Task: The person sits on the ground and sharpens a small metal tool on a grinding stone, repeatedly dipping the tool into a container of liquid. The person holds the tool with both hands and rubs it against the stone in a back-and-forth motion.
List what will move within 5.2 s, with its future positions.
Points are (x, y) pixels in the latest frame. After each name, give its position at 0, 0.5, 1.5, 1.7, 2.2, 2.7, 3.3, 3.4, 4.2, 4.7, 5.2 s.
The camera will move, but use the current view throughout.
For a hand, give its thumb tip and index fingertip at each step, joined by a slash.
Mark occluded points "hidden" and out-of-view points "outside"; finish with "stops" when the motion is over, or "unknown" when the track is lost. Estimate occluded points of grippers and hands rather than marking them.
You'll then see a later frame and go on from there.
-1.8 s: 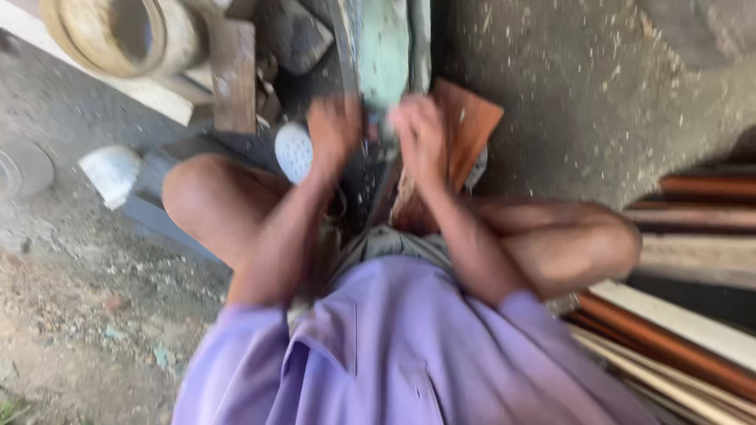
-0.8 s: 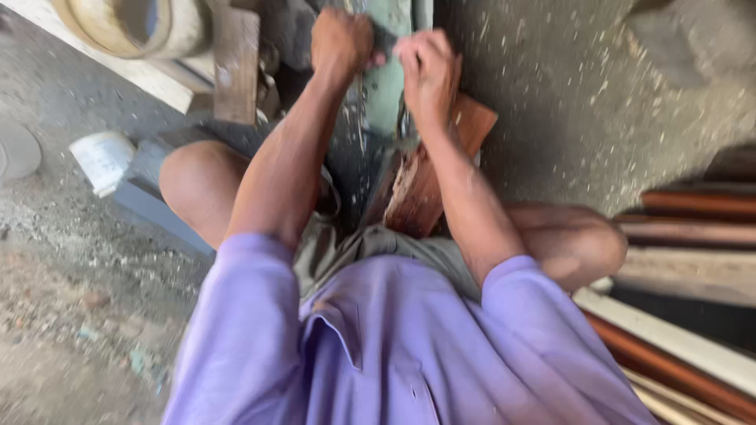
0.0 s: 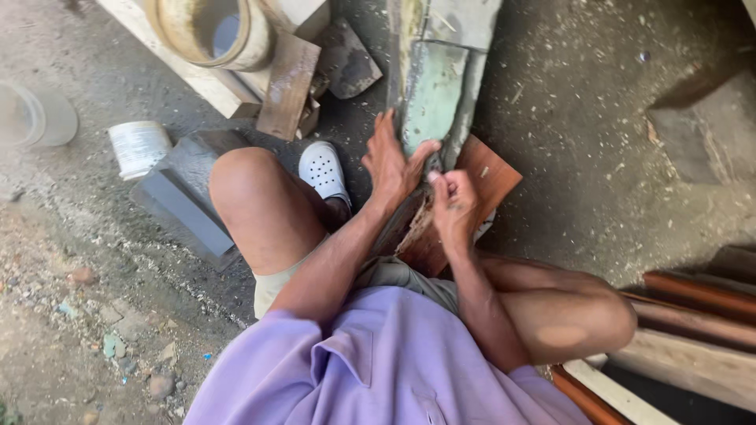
small slotted metal blade: (433, 165) (427, 153) (461, 101) (463, 148) (408, 151) hidden hidden hidden hidden (294, 111) (294, 111)
small slotted metal blade: hidden hidden (256, 236) (256, 236) (256, 236) (256, 236) (256, 236) (256, 236) (246, 235) (261, 243) (309, 219)
left hand: (438, 144)/(385, 107) (429, 132)/(373, 103) (457, 98)/(402, 73) (456, 137)/(398, 107) (397, 174)/(406, 162) (271, 79)/(260, 74) unknown
right hand: (434, 168)/(442, 180) (428, 162)/(440, 174) (461, 124)/(475, 138) (466, 165)/(472, 171) (439, 186)/(418, 210) (463, 193)/(454, 198) (426, 180)/(422, 176) (422, 180)/(419, 174) (433, 183)/(434, 178) (445, 188)/(450, 180) (452, 180)/(455, 171)

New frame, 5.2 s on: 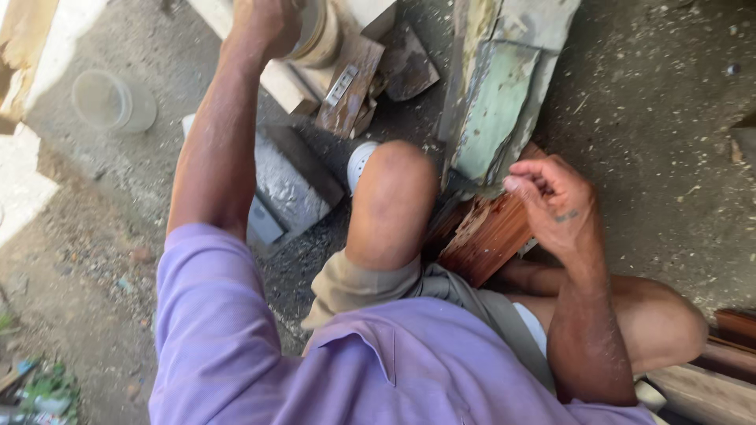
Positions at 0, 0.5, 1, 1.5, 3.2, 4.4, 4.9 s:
small slotted metal blade: (347, 202) (413, 178) (492, 148) (493, 161) hidden hidden (517, 52)
left hand: (291, 11)/(294, 9) outside (488, 132)/(492, 128) (454, 143)/(468, 122) (499, 58)/(507, 53) (471, 107)/(477, 105) (493, 41)/(497, 36)
right hand: (509, 179)/(513, 169) (518, 173)/(523, 158) (508, 158)/(506, 156) (508, 174)/(514, 166) (525, 102)/(526, 109) (494, 144)/(498, 148) (522, 84)/(520, 91)

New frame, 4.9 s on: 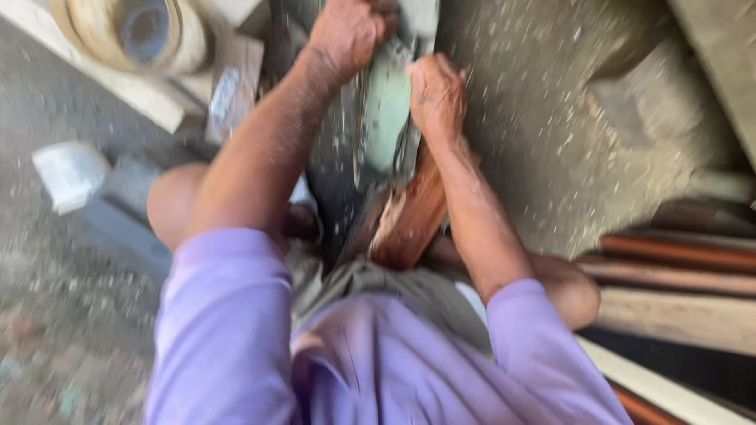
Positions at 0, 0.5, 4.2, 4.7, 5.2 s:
left hand: (377, 44)/(379, 39) (373, 76)/(377, 72) unknown
right hand: (412, 80)/(412, 86) (410, 105)/(410, 114) (399, 73)/(401, 65) (395, 94)/(397, 82) (388, 137)/(389, 118)

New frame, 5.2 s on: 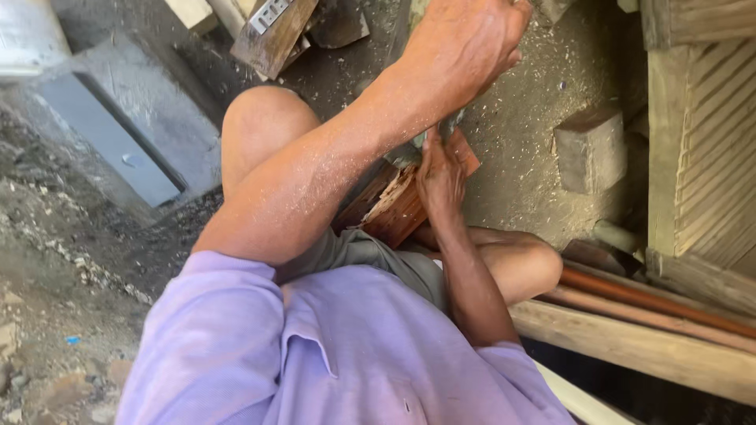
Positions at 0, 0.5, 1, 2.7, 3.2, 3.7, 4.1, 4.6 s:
small slotted metal blade: hidden hidden hidden hidden hidden (435, 179) (454, 180) (438, 161)
left hand: (513, 57)/(502, 22) (510, 79)/(507, 50) (505, 77)/(507, 47) (513, 105)/(515, 70) (483, 110)/(486, 73) (474, 102)/(473, 78) (446, 169)/(440, 173) (424, 137)/(415, 156)
right hand: (432, 141)/(438, 124) (458, 106)/(463, 93) (474, 96)/(491, 84) (456, 139)/(454, 129) (433, 172)/(439, 149) (449, 192)/(456, 166) (480, 200)/(455, 190) (445, 179)/(452, 176)

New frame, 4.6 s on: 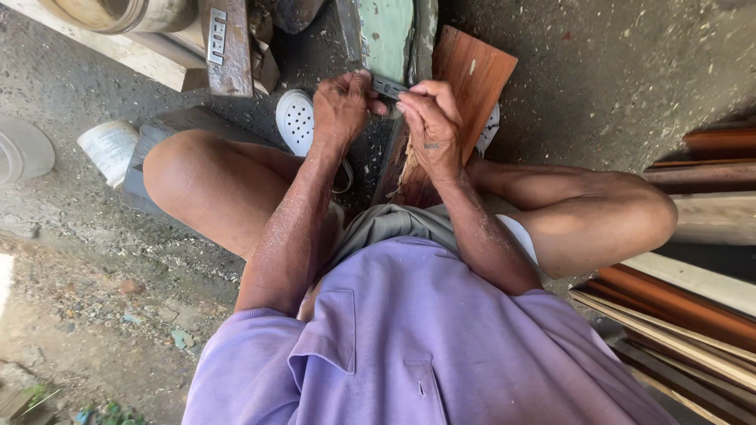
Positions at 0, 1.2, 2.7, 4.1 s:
small slotted metal blade: (391, 89) outside (377, 87) (391, 52)
left hand: (365, 72)/(376, 96) (370, 5)/(362, 22) (359, 59)/(361, 67) outside
right hand: (403, 105)/(405, 98) outside (394, 66)/(390, 66) (394, 39)/(412, 58)

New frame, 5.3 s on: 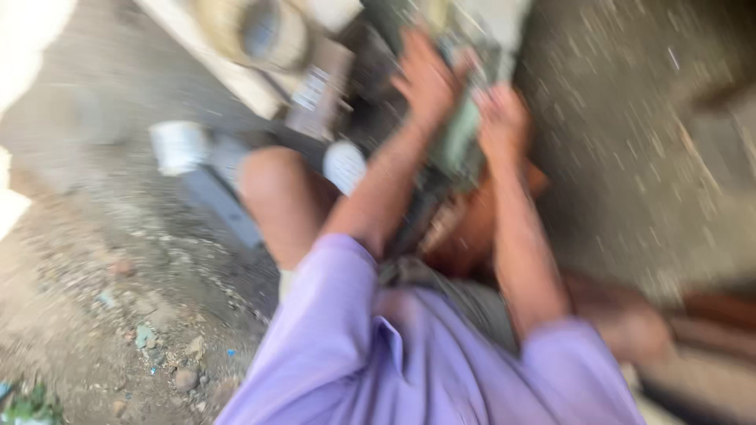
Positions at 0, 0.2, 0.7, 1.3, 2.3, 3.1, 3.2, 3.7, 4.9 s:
small slotted metal blade: (477, 177) (478, 184) (480, 150) (486, 117) (466, 181) (471, 139) (482, 110) (468, 133) (464, 137)
left hand: (477, 72)/(423, 36) (487, 157)/(440, 115) (478, 124)/(428, 90) (480, 107)/(436, 69) (447, 168)/(454, 183) (449, 136)/(442, 140) (463, 89)/(454, 105) (458, 136)/(447, 124) (456, 135)/(445, 132)
right hand: (483, 110)/(483, 117) (482, 186)/(490, 198) (486, 157)/(495, 167) (490, 137)/(498, 149) (479, 194)/(479, 187) (497, 148)/(493, 146) (504, 116)/(499, 118) (496, 133)/(490, 135) (489, 143)/(484, 142)

